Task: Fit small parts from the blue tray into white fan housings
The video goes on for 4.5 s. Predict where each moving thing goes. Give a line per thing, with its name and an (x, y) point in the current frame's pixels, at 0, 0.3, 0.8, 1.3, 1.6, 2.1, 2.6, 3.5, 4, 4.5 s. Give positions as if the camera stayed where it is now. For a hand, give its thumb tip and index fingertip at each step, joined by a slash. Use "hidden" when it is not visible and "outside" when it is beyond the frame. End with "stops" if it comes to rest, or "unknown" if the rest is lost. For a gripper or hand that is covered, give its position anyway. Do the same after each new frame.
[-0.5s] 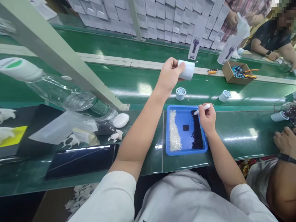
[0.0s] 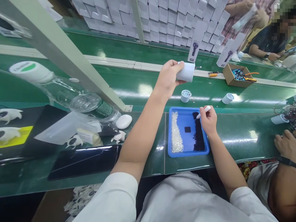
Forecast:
white cylindrical fan housing: (186, 72) (187, 72) (189, 75) (192, 86) (192, 85) (192, 87) (194, 89) (196, 90) (196, 92) hidden
white pen-shaped tool: (203, 112) (202, 112) (195, 121) (196, 116) (195, 116) (196, 117) (206, 110) (212, 107) (211, 108) (201, 108)
left hand: (182, 60)/(178, 69) (182, 60)/(181, 69) (186, 62)/(185, 70) (193, 76)/(188, 79) (193, 76)/(189, 79) (194, 78)/(189, 80) (196, 81)/(192, 85) (199, 84)/(193, 86) (202, 87)/(196, 89) unknown
right hand: (200, 107)/(203, 112) (197, 109)/(200, 114) (189, 118)/(193, 121) (190, 114)/(194, 118) (189, 115)/(193, 119) (190, 116)/(192, 119) (205, 111)/(204, 109) (218, 109)/(211, 106) (215, 109)/(211, 105) (199, 111)/(196, 110)

